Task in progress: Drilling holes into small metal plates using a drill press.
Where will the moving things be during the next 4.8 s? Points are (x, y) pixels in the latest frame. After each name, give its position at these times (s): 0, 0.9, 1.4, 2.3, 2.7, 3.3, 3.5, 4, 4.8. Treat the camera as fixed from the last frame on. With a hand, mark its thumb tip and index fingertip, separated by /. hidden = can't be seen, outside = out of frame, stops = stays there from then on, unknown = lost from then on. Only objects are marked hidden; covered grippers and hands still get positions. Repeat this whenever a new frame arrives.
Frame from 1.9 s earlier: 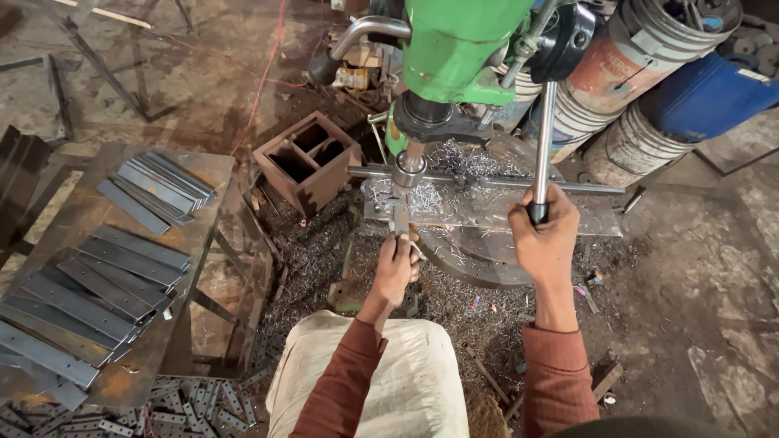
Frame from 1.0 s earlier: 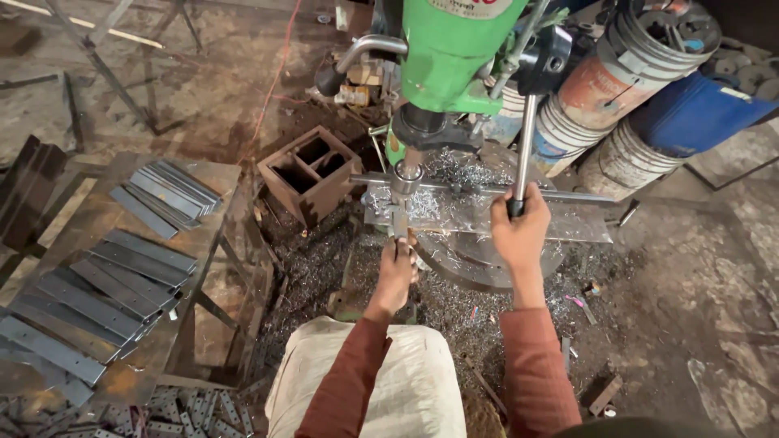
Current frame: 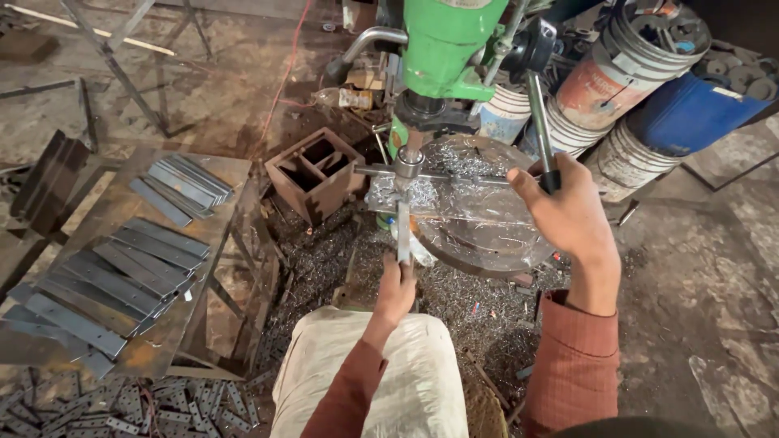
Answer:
drill press feed lever with black grip: (542, 131) (539, 141) (537, 142) (531, 142) stops
flat gray metal plate: (404, 237) (366, 347) (386, 322) (399, 224) stops
left hand: (408, 261)/(407, 262) (382, 357)/(374, 350) (382, 352)/(387, 342) (403, 239)/(404, 239) (399, 235)/(411, 237) stops
right hand: (512, 175)/(533, 183) (510, 186)/(529, 193) (509, 189)/(527, 192) (508, 188)/(527, 192) (520, 175)/(526, 192) (522, 180)/(516, 185) (524, 180)/(516, 189) (525, 181)/(518, 191) (507, 187)/(520, 195)

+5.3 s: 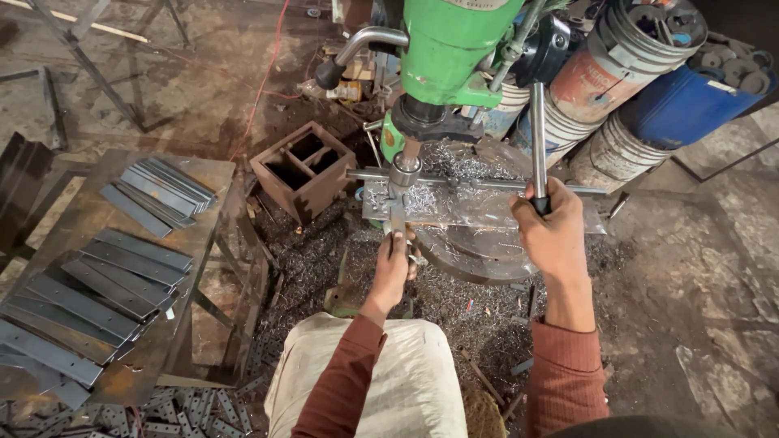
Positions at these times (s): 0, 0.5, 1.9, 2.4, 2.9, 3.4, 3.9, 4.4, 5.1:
drill press feed lever with black grip: (538, 147) (537, 148) (548, 151) (549, 154) (554, 153) (551, 152) stops
flat gray metal plate: (397, 224) (397, 225) (415, 235) stops
right hand: (515, 199)/(527, 201) (513, 200)/(524, 199) (525, 205)/(537, 204) stops

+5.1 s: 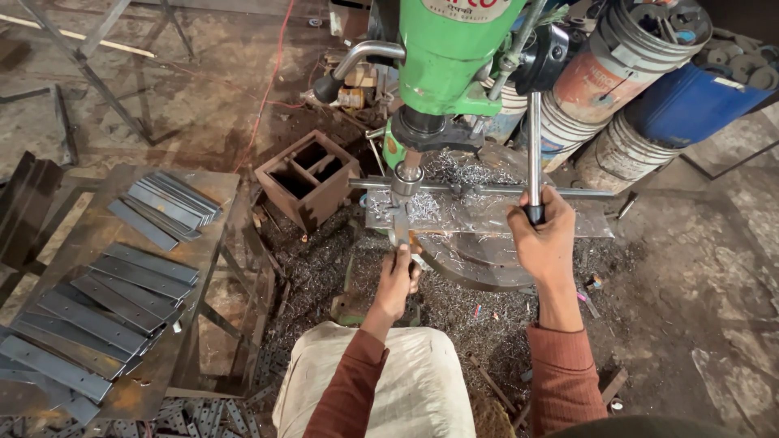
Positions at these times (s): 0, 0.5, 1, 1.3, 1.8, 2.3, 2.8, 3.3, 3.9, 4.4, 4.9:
drill press feed lever with black grip: (534, 156) (533, 156) (532, 157) (533, 158) (533, 158) (532, 158) (519, 153) (525, 160) (544, 150) (544, 154) (538, 157)
flat gray metal plate: (402, 236) (401, 236) (401, 236) (402, 236) (401, 236) (401, 236) (400, 236) (395, 239) (396, 239) (402, 262) (382, 280)
left hand: (404, 245)/(421, 254) (403, 246)/(419, 254) (405, 246)/(418, 254) (404, 246)/(419, 252) (403, 245)/(420, 251) (405, 246)/(421, 252) (404, 248)/(419, 253) (401, 246)/(416, 252) (405, 249)/(420, 254) (406, 288)/(414, 292) (363, 314)/(355, 297)
right hand: (514, 211)/(522, 209) (512, 209)/(521, 207) (511, 211)/(520, 208) (511, 209)/(519, 207) (511, 210)/(519, 208) (508, 210)/(516, 206) (496, 190)/(504, 192) (508, 212)/(513, 212) (516, 197)/(534, 211) (517, 201)/(534, 213) (510, 206)/(526, 212)

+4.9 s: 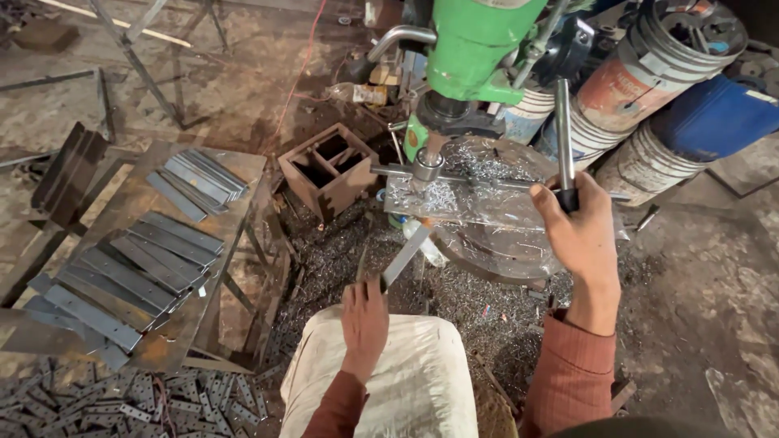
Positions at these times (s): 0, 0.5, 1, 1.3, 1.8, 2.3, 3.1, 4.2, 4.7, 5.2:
drill press feed lever with black grip: (565, 144) (562, 141) (560, 140) (554, 138) (554, 143) (547, 146) (543, 150) (561, 141) (578, 176) (593, 206)
flat gray metal plate: (405, 255) (285, 251) (143, 249) (136, 254) stops
flat blue-gray metal plate: (177, 197) (177, 197) (177, 197) (177, 197) (177, 197) (170, 197) (155, 193) (167, 194) (177, 191) (190, 196)
left hand: (382, 294)/(375, 276) (291, 284)/(295, 277) (181, 259)/(154, 243) (174, 263)/(157, 270) (209, 222)/(191, 209) (197, 211)/(191, 217) (197, 209)/(175, 208) (206, 208)/(162, 201) (207, 210)/(172, 203) (181, 196)/(157, 201)
right hand: (535, 189)/(549, 196) (535, 187)/(546, 193) (533, 188)/(544, 194) (530, 186)/(539, 198) (527, 189)/(537, 195) (521, 193)/(531, 202) (517, 198)/(525, 204) (534, 195)/(541, 208) unknown

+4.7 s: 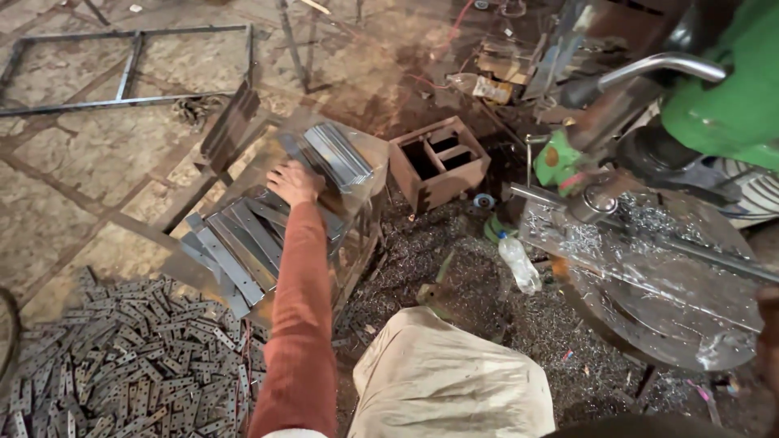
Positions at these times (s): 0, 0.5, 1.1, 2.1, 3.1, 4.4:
flat blue-gray metal plate: (298, 156) (306, 162) (513, 288) (534, 245) (542, 284) (491, 188)
left hand: (319, 179)/(291, 166) (298, 161)/(277, 160) (482, 316)/(489, 308) (529, 263)/(527, 254) (515, 304)/(521, 301) (474, 206)/(479, 197)

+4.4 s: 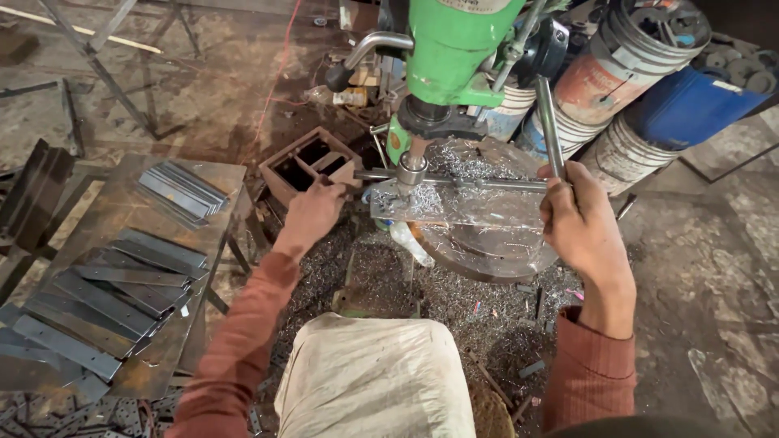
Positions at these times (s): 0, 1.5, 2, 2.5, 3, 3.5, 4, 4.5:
flat blue-gray metal plate: (342, 178) (345, 190) (382, 248) (403, 230) (404, 220) stops
left hand: (341, 199)/(345, 190) (323, 195)/(336, 193) (364, 272)/(369, 261) (409, 261)/(410, 248) (408, 238)/(409, 232) (409, 234)/(419, 236) (422, 232)/(417, 238) (416, 231)/(418, 237)
right hand: (555, 178)/(540, 176) (573, 179)/(565, 153) (567, 179)/(560, 155) (570, 180)/(560, 157) (571, 175)/(560, 157) (556, 174)/(554, 192) (555, 177)/(545, 194) (545, 182)/(532, 192)

